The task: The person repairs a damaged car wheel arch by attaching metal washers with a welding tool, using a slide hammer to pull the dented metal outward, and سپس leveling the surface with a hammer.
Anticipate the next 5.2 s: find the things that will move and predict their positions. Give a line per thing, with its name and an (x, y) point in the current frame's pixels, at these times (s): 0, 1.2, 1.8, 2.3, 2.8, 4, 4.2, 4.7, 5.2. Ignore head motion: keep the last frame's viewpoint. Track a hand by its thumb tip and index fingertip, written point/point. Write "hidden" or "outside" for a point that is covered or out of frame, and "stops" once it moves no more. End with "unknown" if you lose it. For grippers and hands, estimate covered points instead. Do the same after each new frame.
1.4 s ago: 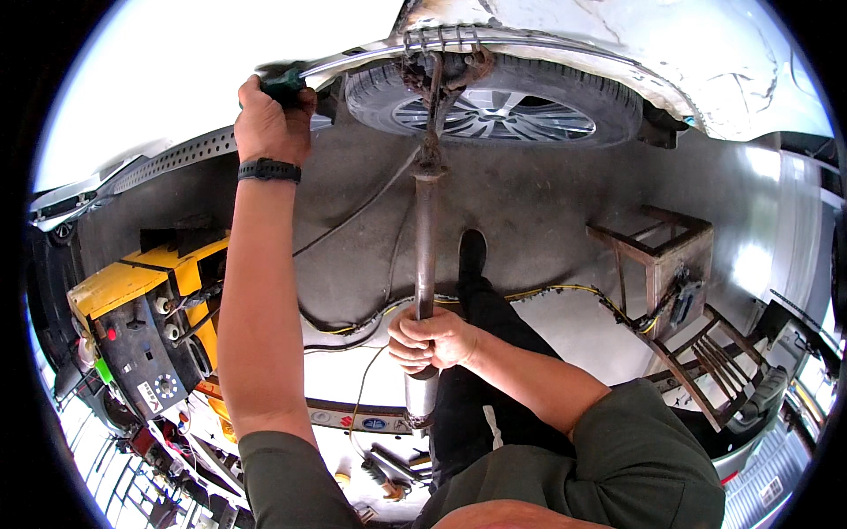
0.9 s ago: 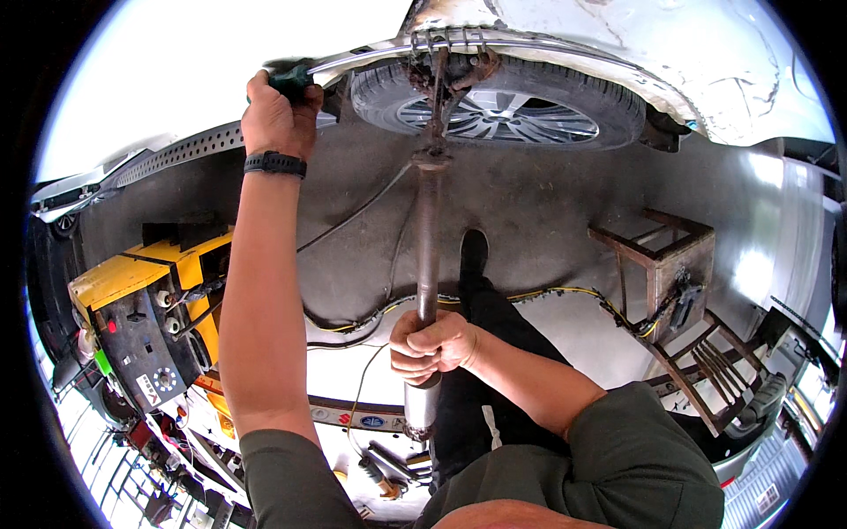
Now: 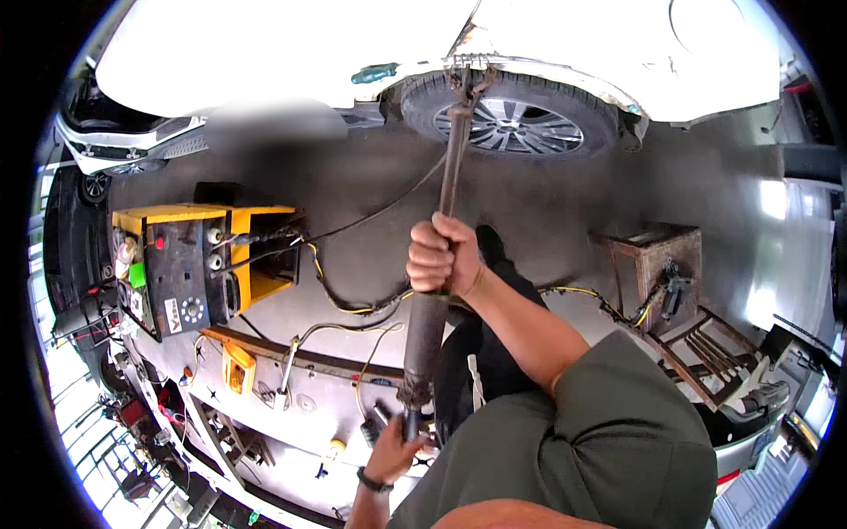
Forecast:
long steel slide hammer: (442, 227) (459, 283) (457, 270) (449, 326) (484, 242) (462, 260) (455, 266) (456, 256) (446, 239)
left hand: (422, 430)/(418, 418) (454, 410)/(445, 404) (449, 407)/(443, 397) (455, 458)/(445, 454) (483, 377)/(472, 368) (478, 423)/(474, 423) (467, 435)/(462, 430) (454, 430)/(447, 426) (402, 377)/(421, 371)
right hand: (439, 217)/(450, 251) (454, 141)/(433, 151) (440, 211)/(420, 205) (426, 395)/(423, 394) (458, 271)/(468, 285) (435, 249)/(425, 242) (443, 115)/(434, 126) (436, 300)/(426, 296) (431, 273)/(420, 296)

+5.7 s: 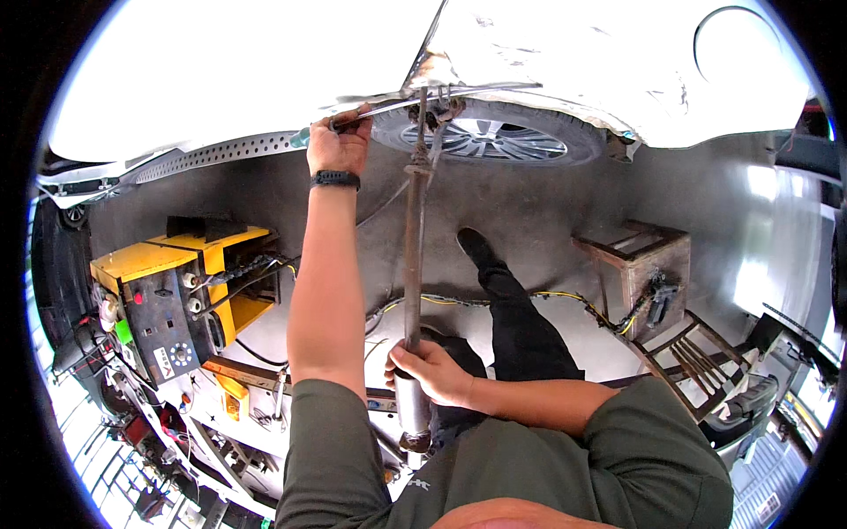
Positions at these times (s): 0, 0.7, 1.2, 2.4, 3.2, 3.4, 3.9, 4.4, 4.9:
long steel slide hammer: (413, 271) (430, 259) (430, 267) (427, 355) (405, 395) (520, 422) (633, 344) (564, 303) (526, 269)
green-handled screwdriver: (368, 115) (350, 104) (345, 99) (424, 322) (424, 322) (424, 322) (424, 322) hidden hidden
left hand: (322, 120)/(339, 112) (314, 101)/(324, 99) (312, 100)/(330, 89) (453, 460)/(433, 441) (457, 477)/(430, 459) (438, 436)/(416, 411) (401, 335)/(407, 308) (411, 3)/outside (363, 12)/outside
right hand: (393, 353)/(387, 367) (409, 342)/(405, 351) (411, 345)/(403, 358) (404, 338)/(403, 343) (400, 459)/(397, 455) (442, 452)/(444, 453) (578, 303)/(557, 308) (537, 278)/(530, 279) (496, 268)/(492, 278)

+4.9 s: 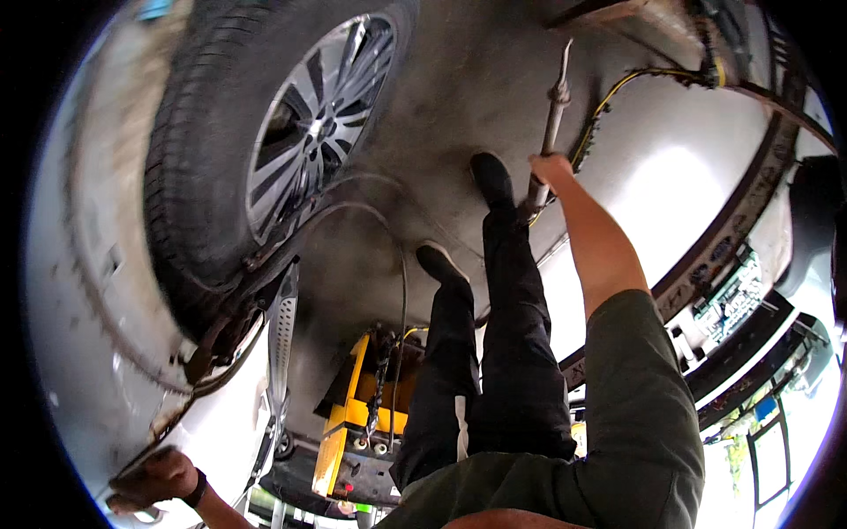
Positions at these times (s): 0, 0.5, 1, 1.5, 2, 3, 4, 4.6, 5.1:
long steel slide hammer: (551, 136) (517, 111) (504, 111) (504, 111) (504, 111) hidden hidden hidden hidden
left hand: (153, 470)/(114, 480) (153, 481)/(118, 490) (169, 412)/(130, 426) (477, 436)/(474, 426) (493, 391)/(493, 383) (511, 416)/(511, 406) (421, 364)/(419, 359) (424, 341)/(422, 338) (394, 339)/(383, 343)
right hand: (529, 158)/(539, 165) (511, 136)/(519, 142) (522, 211)/(523, 214) (486, 227)/(489, 215) (354, 325)/(358, 320) (381, 343)/(383, 335) (421, 332)/(427, 326) (396, 327)/(401, 319) (382, 338)/(387, 332)

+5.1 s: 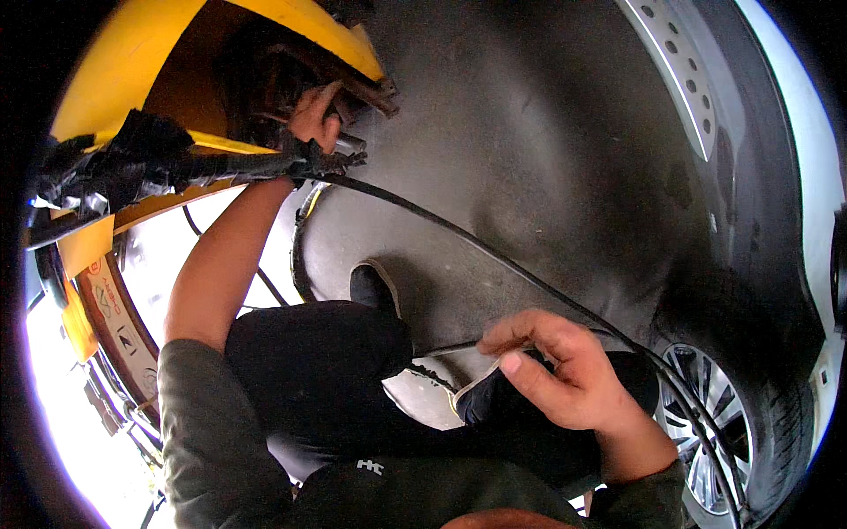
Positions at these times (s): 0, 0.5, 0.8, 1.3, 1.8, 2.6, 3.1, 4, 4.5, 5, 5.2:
left hand: (332, 115)/(334, 81) (365, 139)/(383, 101) (338, 180)/(348, 157) (346, 165)/(358, 148) (316, 71)/(319, 59) (312, 5)/(305, 1) (224, 86)/(212, 78) (136, 135)/(141, 128) (174, 88)/(182, 82) (167, 103)/(177, 96) (146, 125)/(157, 116)
right hand: (511, 355)/(497, 340) (485, 284)/(485, 279) (485, 270)/(487, 266) (511, 288)/(511, 278) (499, 304)/(499, 290) (519, 329)/(530, 315) (504, 299)/(513, 284) (607, 351)/(600, 329) (429, 278)/(419, 242) unknown

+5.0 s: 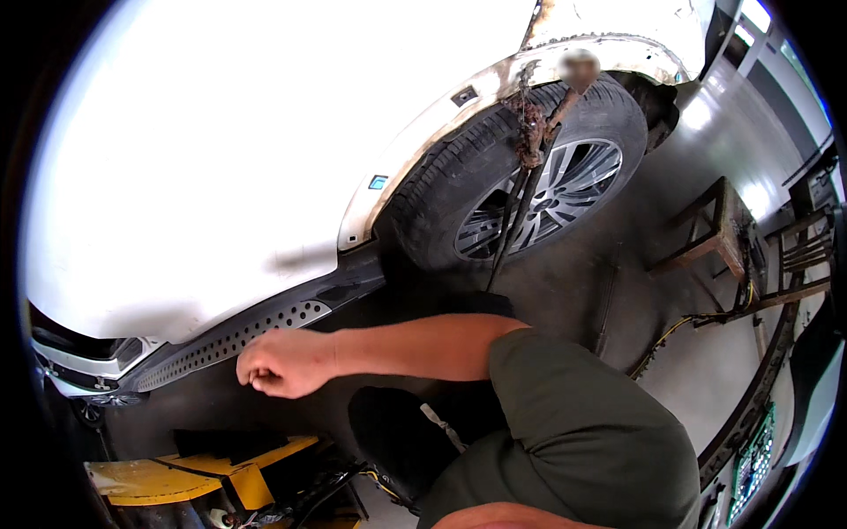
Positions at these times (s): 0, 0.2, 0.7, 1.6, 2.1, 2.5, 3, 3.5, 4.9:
wooden-handled body hammer: hidden hidden hidden (553, 338) (678, 216) (592, 114) (582, 129) (608, 153) (593, 151)
left hand: (285, 521)/(286, 519) outside/(288, 528) outside (524, 253)/(515, 297) (567, 9)/outside (526, 29)/outside (545, 41)/outside (545, 44)/outside (538, 39)/outside
right hand: (262, 387)/(255, 385) (268, 358)/(262, 356) (316, 443)/(307, 447) (544, 365)/(564, 307) (620, 213)/(617, 207) (568, 160)/(569, 151) (547, 155)/(562, 142) (562, 156)/(568, 148) (552, 146)/(566, 141)

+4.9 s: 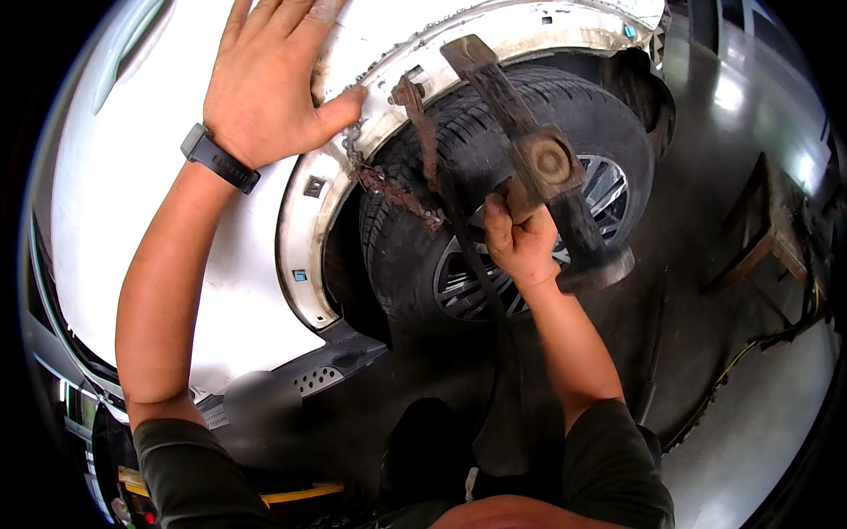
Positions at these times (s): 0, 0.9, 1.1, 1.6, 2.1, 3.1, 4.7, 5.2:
wooden-handled body hammer: (536, 179) (437, 157) (437, 178) (471, 225) (454, 197) (461, 181) (511, 131) (506, 148)
left hand: (354, 90)/outside (276, 62)/outside (276, 61)/outside (277, 58)/outside (264, 43)/outside stops
right hand: (475, 191)/(496, 178) (452, 223)/(475, 207) (452, 226)/(474, 209) (449, 226)/(476, 216) (451, 223)/(478, 213) (453, 221)/(479, 212) (484, 186)/(503, 187) (479, 194)/(501, 192)

